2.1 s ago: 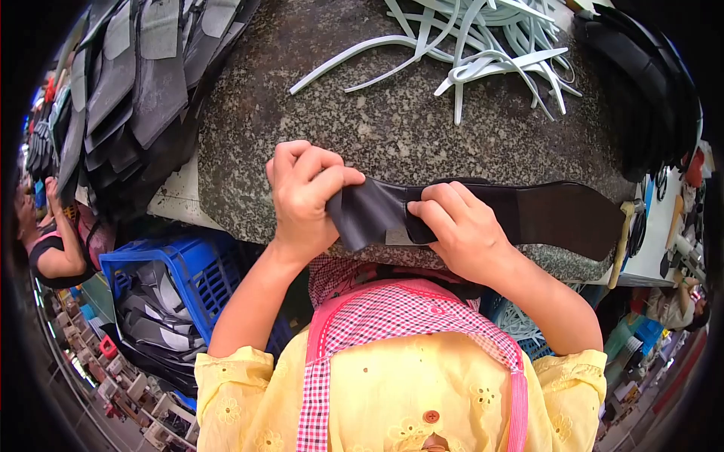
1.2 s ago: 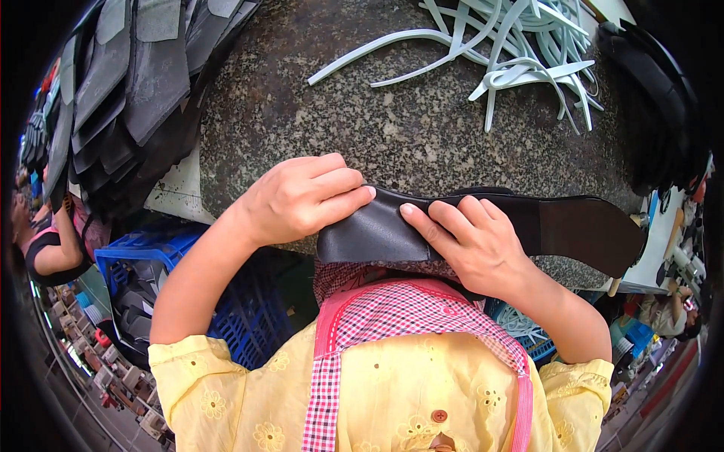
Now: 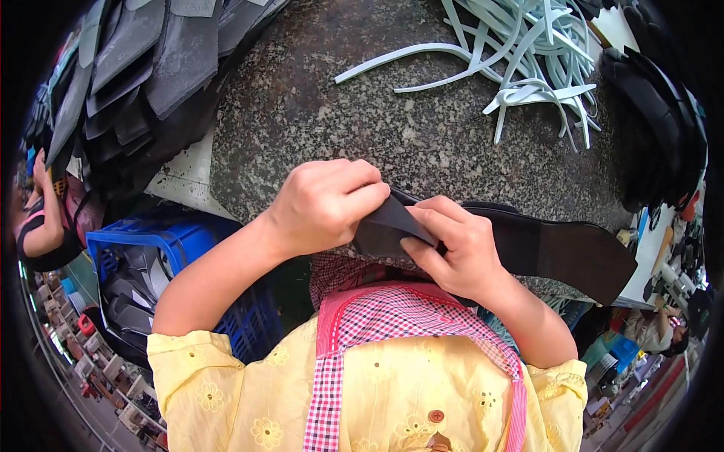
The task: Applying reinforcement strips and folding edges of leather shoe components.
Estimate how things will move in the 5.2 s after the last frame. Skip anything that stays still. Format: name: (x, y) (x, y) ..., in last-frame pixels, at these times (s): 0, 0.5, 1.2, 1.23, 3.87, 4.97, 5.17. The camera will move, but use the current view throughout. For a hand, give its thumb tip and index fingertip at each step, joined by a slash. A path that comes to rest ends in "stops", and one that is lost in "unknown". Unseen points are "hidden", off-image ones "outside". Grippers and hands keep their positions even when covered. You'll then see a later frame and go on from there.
stack of grey-patched leather pieces: hidden hidden hidden hidden hidden (326, 1) (307, 11)
left hand: (360, 203)/(380, 189) (340, 193)/(356, 169) (443, 260)/(458, 236) (443, 260)/(458, 236) outside (381, 117)/(404, 37) (302, 43)/outside
right hand: (408, 243)/(406, 215) (384, 279)/(379, 203) (470, 266)/(484, 238) (470, 265)/(483, 239) unknown

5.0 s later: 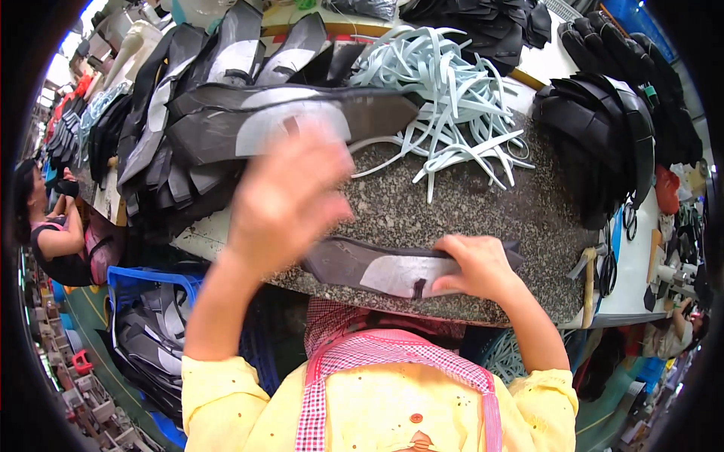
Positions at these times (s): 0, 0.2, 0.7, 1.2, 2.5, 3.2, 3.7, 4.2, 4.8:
black leather shoe piece with grey patch: hidden hidden (298, 135) (291, 124) (278, 145) stops
stack of grey-patched leather pieces: (292, 124) (287, 123) (171, 106) stops
pale blue reinforcement strip: hidden hidden hidden hidden (457, 164) (478, 182) (480, 245) (454, 286) (413, 271)
pale blue reinforcement strip: hidden hidden hidden hidden (453, 162) (395, 155) (398, 141) stops
left hand: (329, 196)/(331, 146) (284, 148)/(268, 88) (170, 99)/(142, 90) (271, 157)/(264, 123) (426, 204)/(423, 174) (337, 136)/(354, 133) (437, 195)/(436, 150) (403, 298)/(413, 286) (343, 246)/(343, 237)
right hand: (436, 293)/(442, 253) (432, 277)/(432, 234) (419, 285)/(423, 243) (424, 282)/(425, 253) (426, 194)/(423, 178) (510, 180)/(495, 175) (525, 240)/(516, 234) (460, 302)/(446, 270) (391, 262)/(399, 262)

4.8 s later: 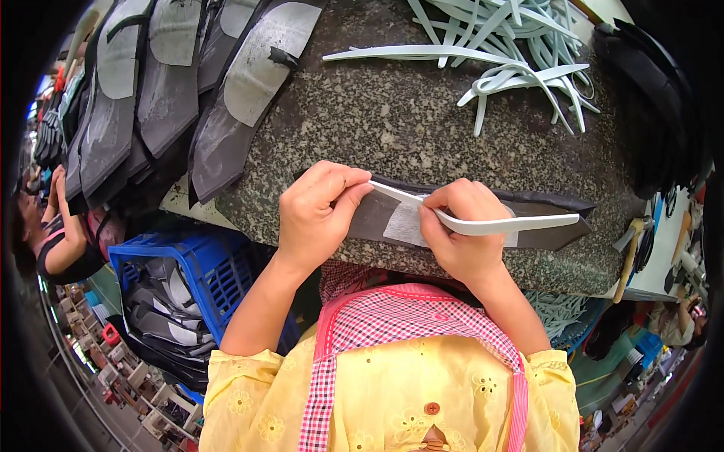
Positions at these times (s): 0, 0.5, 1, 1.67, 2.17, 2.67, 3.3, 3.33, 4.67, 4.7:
black leather shoe piece with grey patch: (436, 217) (441, 219) (438, 222) (442, 223) (448, 227) (441, 224) (444, 220) (444, 220) (477, 198) (477, 201)
pale blue reinforcement strip: (458, 224) (457, 226) (459, 206) (456, 201) (454, 204) (450, 202) (455, 198) (455, 198) hidden hidden
left hand: (365, 186)/(365, 174) (356, 175)/(348, 166) (382, 225)/(397, 202) (441, 240)/(463, 211) (423, 241)/(458, 214) (460, 243)/(479, 219) (469, 243)/(488, 206) (468, 243)/(489, 205) (506, 193)/(558, 150) (498, 184)/(528, 148)
right hand: (428, 209)/(440, 211) (428, 201)/(441, 206) (463, 210)/(471, 206) (470, 208)/(475, 204) (490, 209)/(498, 207) (508, 211)/(516, 209) (521, 204)/(530, 204) (520, 203)/(530, 203) (582, 215)/(586, 200) (585, 212)/(589, 195)

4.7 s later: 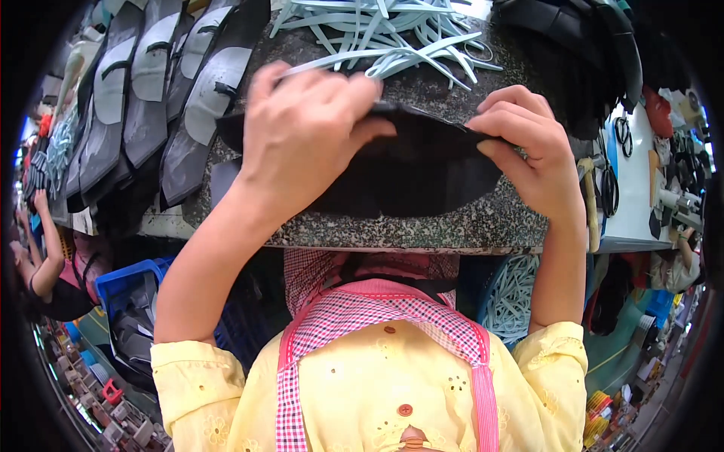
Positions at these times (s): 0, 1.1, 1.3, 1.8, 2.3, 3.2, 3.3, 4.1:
black leather shoe piece with grey patch: (373, 162) (377, 171) (378, 175) (381, 193) stops
left hand: (378, 136)/(377, 93) (359, 146)/(357, 113) (357, 146)/(354, 109) (349, 222)/(349, 207) (350, 235)/(360, 204) (422, 168)/(414, 163) (426, 182)/(426, 169) (428, 210)/(425, 207)
right hand: (478, 137)/(468, 116) (390, 226)/(396, 217) (390, 228)/(393, 216) (387, 233)/(385, 216) (412, 242)/(412, 201) (447, 206)/(448, 169) (446, 209)/(448, 174) (493, 169)/(488, 166)

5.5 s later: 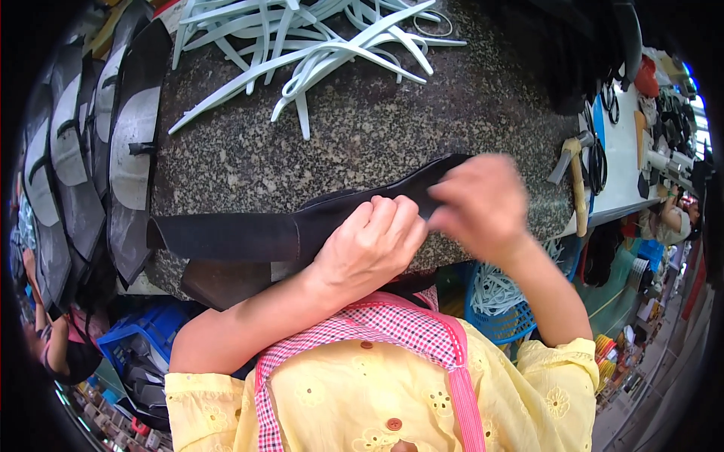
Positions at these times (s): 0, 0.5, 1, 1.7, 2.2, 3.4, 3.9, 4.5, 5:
black leather shoe piece with grey patch: (334, 229) (344, 213) (358, 205) (389, 216) (391, 226) (401, 216) (399, 223) (350, 212) (341, 204)
left hand: (398, 237)/(397, 221) (382, 256)/(389, 231) (242, 233)/(173, 164) (264, 253)/(255, 235) (255, 263)/(258, 246) (250, 253)/(246, 235) (260, 284)/(250, 248) (326, 274)/(319, 251) (327, 268)/(329, 246)
right hand: (446, 190)/(457, 177) (429, 202)/(415, 178) (382, 253)/(347, 220) (354, 257)/(315, 228) (356, 265)/(309, 237) (290, 249)/(292, 250) (300, 276)/(275, 239) (367, 266)/(352, 238) (363, 251)/(356, 237)

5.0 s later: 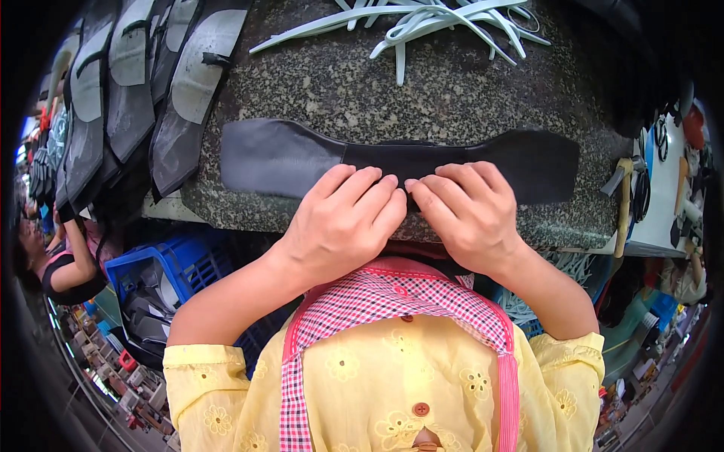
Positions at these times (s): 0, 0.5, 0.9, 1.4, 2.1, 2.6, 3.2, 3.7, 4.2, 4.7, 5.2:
black leather shoe piece with grey patch: (402, 167) (421, 244) (415, 294) (422, 230) (589, 52) (625, 24) (625, 24) (625, 24) hidden hidden hidden
black leather shoe piece with grey patch: (206, 66) (206, 66) (206, 66) (206, 66) (206, 66) (209, 37) (412, 223) (384, 191) (371, 173) (360, 190) (380, 183)
pale blue reinforcement strip: (362, 12) (362, 12) (362, 12) (362, 12) (362, 12) (362, 12) (362, 12) (373, 12) (432, 182) (390, 187) (416, 245)
left hand: (388, 217)/(397, 193) (421, 277)/(371, 237) (428, 286)/(382, 280) (459, 253)/(460, 215) (241, 70)/(236, 40) (220, 116)/(182, 85) (343, 225)/(346, 180) (327, 28)/(313, 25) (330, 200)/(315, 151) (291, 173)/(290, 158) (342, 181)/(348, 155)
right hand: (429, 206)/(426, 189) (425, 256)/(442, 229) (446, 263)/(458, 277) (429, 176)/(473, 167) (636, 120)/(639, 47) unknown

